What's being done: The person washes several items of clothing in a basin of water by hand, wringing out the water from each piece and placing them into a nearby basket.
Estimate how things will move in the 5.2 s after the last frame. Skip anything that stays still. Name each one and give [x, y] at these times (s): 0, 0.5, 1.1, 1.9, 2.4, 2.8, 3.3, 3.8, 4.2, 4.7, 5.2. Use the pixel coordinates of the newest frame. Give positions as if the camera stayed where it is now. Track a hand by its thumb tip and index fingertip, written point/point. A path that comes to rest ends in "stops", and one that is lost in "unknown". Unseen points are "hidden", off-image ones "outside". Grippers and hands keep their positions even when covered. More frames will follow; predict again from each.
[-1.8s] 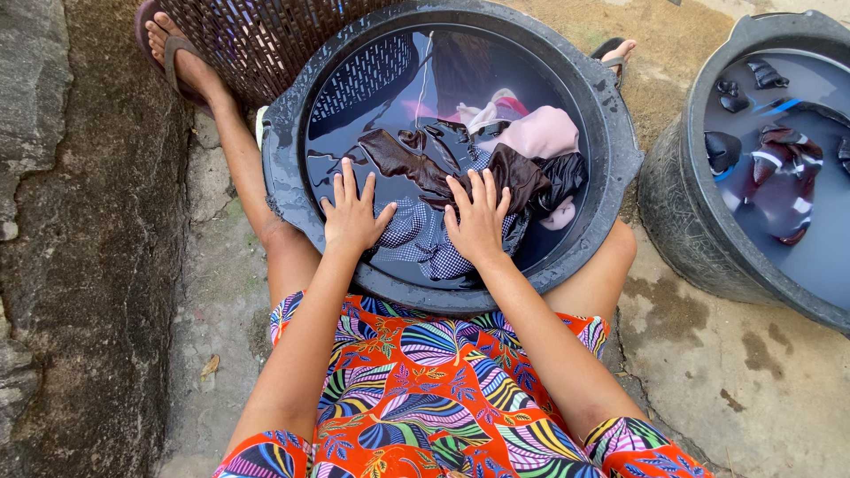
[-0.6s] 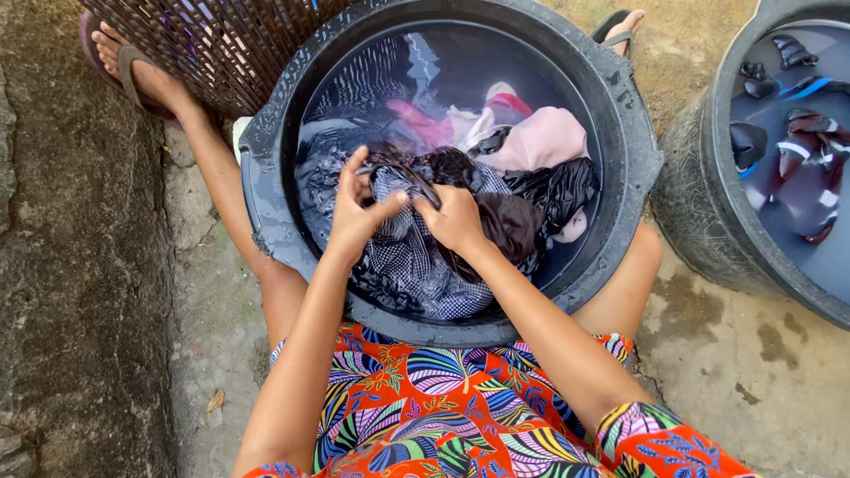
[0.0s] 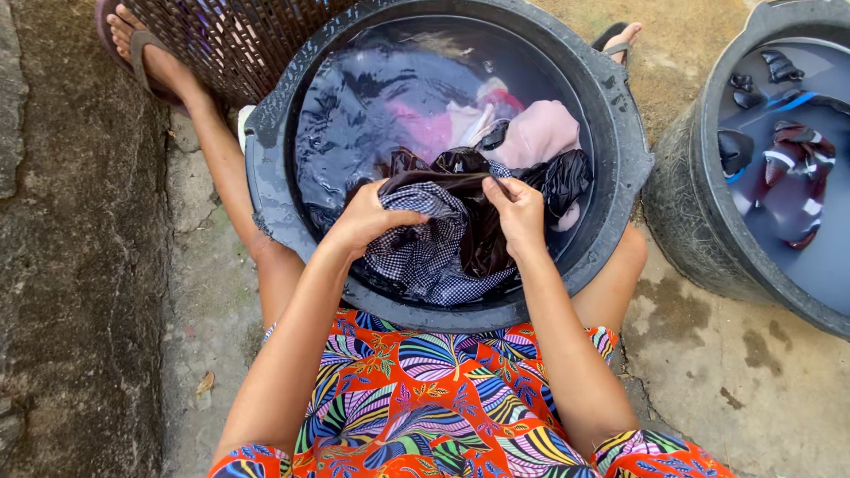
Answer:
dark brown garment: [462, 202] [482, 205] [467, 196] [428, 202] [424, 165] [437, 194] [423, 232] [432, 219] [415, 198] [414, 234] [423, 233]
navy checkered garment with black lining: [425, 250] [419, 261] [391, 324] stops
left hand: [420, 222]/[425, 191] [398, 238]/[397, 200] [393, 179]/[398, 168] [418, 203]/[376, 147] [387, 177]/[387, 166] [337, 169]/[319, 199] [407, 242]/[411, 215] [393, 239]/[387, 205] [355, 173]/[349, 166] [359, 248]/[334, 229] [317, 187]/[315, 177]
right hand: [487, 183]/[483, 186] [574, 137]/[542, 137] [528, 136]/[536, 137] [448, 188]/[443, 187] [488, 133]/[490, 140] [598, 132]/[576, 132] [398, 258]/[397, 212] [437, 192]/[459, 182] [434, 226]/[450, 220] [450, 261]/[481, 253] [494, 251]/[512, 215]

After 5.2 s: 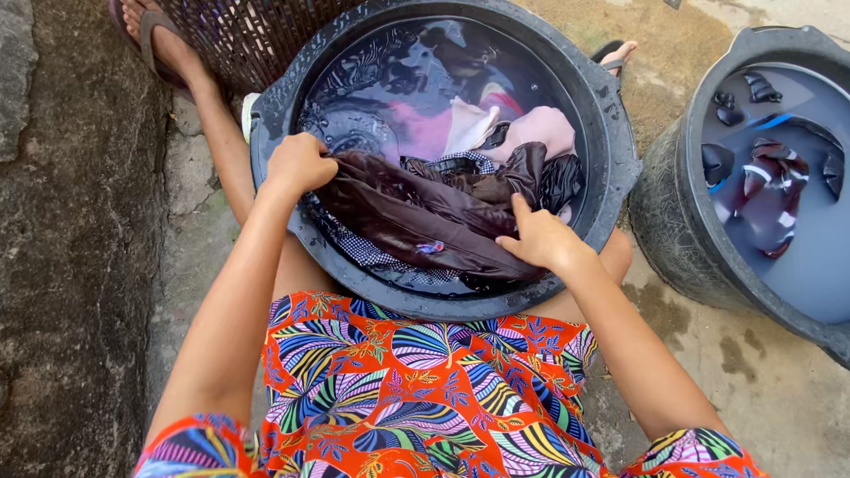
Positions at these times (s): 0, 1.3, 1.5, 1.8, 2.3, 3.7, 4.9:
dark brown garment: [428, 215] [429, 167] [409, 173] [416, 118] [409, 175] [414, 197] [418, 127]
left hand: [326, 164]/[324, 155] [376, 182]/[372, 155] [364, 142]/[367, 139] [335, 76]/[345, 73] [373, 161]/[372, 134] [398, 162]/[397, 155] [421, 114]/[401, 87]
right hand: [496, 236]/[515, 203] [418, 193]/[431, 165] [449, 152]/[459, 143] [502, 85]/[481, 87] [450, 200]/[443, 173] [445, 223]/[439, 198] [411, 245]/[453, 157]

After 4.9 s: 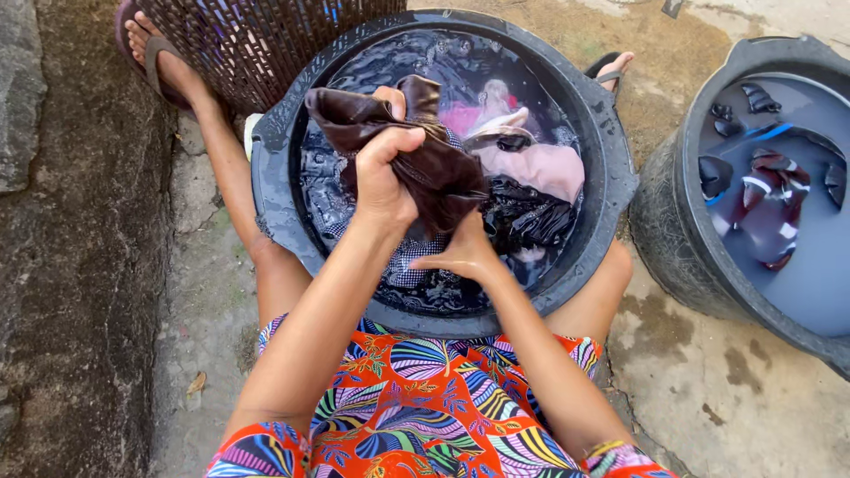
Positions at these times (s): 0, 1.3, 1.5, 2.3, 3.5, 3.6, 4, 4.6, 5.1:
dark brown garment: [414, 153] [438, 181] [445, 167] [436, 188] [461, 196] [464, 192] [455, 195] [438, 210] [450, 221]
left hand: [415, 143]/[395, 118] [451, 208]/[458, 199] [434, 177]/[464, 198] [449, 229]/[415, 154] [428, 168]/[496, 216] [401, 185]/[485, 200] [470, 223]/[435, 194] [435, 203]/[453, 236] [433, 270]/[449, 221]
right hand: [412, 264]/[450, 179] [488, 139]/[476, 133] [500, 131]/[469, 118] [437, 144]/[464, 118] [541, 157]/[495, 78] [550, 151]/[520, 86] [446, 155]/[472, 134] [470, 153]/[459, 136] [506, 159]/[502, 159]

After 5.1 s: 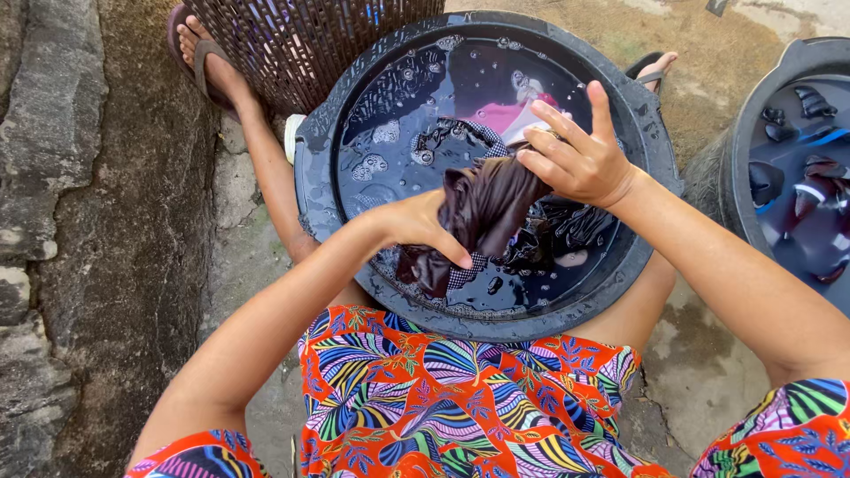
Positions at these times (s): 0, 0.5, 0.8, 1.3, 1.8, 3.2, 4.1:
dark brown garment: [475, 215] [474, 197] [483, 197] [481, 196] [485, 163] hidden hidden
navy checkered garment with black lining: [452, 266] [452, 266] [452, 266] [452, 266] [452, 266] [452, 266] [454, 218]
left hand: [457, 263]/[474, 215] [453, 181]/[474, 134] [459, 179]/[472, 146] [478, 194]/[444, 138] [470, 170]/[452, 106] outside [425, 212]/[423, 201]
right hand: [536, 153]/[532, 153] [478, 243]/[503, 192] [471, 253]/[501, 205] [475, 231]/[488, 221] [497, 193]/[497, 184] outside [461, 208]/[457, 199]

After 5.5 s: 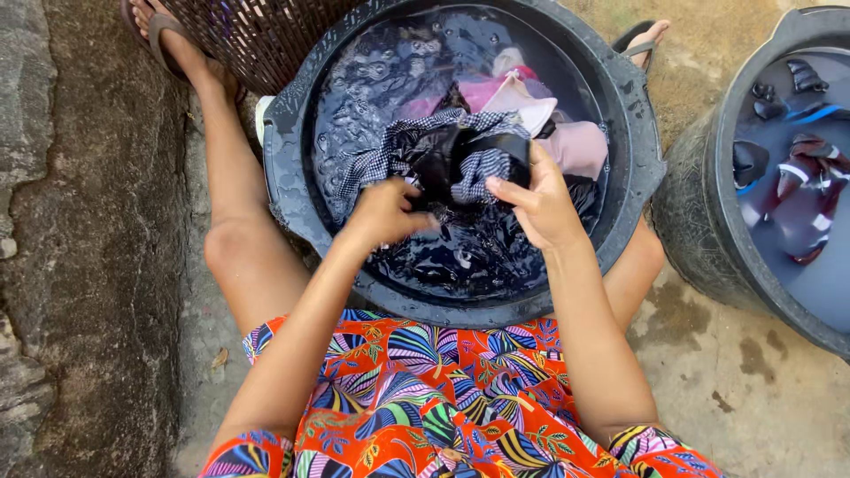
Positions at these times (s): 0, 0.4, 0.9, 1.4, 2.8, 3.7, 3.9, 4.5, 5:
navy checkered garment with black lining: [445, 162] [448, 160] [495, 188] [514, 186] [432, 191] [434, 178] [433, 183] [448, 176] [474, 179]
left hand: [431, 226]/[414, 190] [442, 213]/[405, 157] [412, 191]/[419, 169] [413, 220]/[384, 192] [393, 193]/[394, 175] [383, 190]/[393, 136] [393, 209]/[402, 182] [457, 222]/[415, 148] [482, 175]/[480, 156]
right hand: [495, 184]/[501, 144] [522, 126]/[491, 123] [614, 118]/[575, 121] [677, 109]/[660, 132] [480, 173]/[452, 157] [506, 226]/[467, 175] [475, 239]/[447, 174] [471, 188]/[482, 142] [454, 236]/[461, 185]

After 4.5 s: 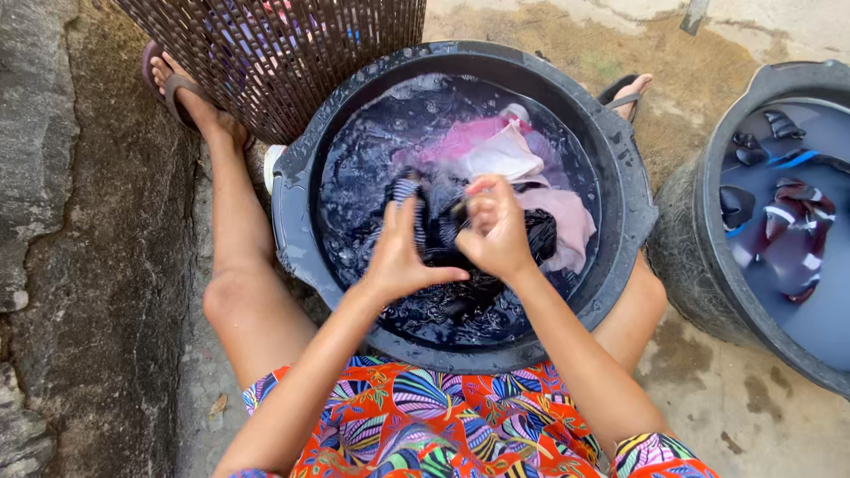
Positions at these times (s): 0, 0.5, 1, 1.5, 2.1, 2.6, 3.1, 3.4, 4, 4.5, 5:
navy checkered garment with black lining: [445, 226] [467, 226] [439, 205] [454, 206] [457, 196] [471, 199] [442, 226] [456, 210] [456, 217] [480, 226] [461, 209]
left hand: [455, 266]/[414, 197] [478, 224]/[475, 206] [396, 160]/[419, 149] [383, 185]/[366, 152] [472, 248]/[473, 243] [439, 216]/[461, 251] [462, 267]/[454, 243] [468, 271]/[423, 188] [427, 227]/[462, 238] [465, 281]/[471, 262] [473, 254]/[432, 212]
right hand: [468, 233]/[477, 191] [453, 277]/[459, 228] [475, 226]/[472, 209] [518, 183]/[499, 169] [479, 158]/[486, 138] [524, 180]/[476, 152] [439, 216]/[454, 187] [446, 192]/[477, 171] [517, 182]/[453, 167] [526, 182]/[504, 158] [455, 193]/[473, 177]

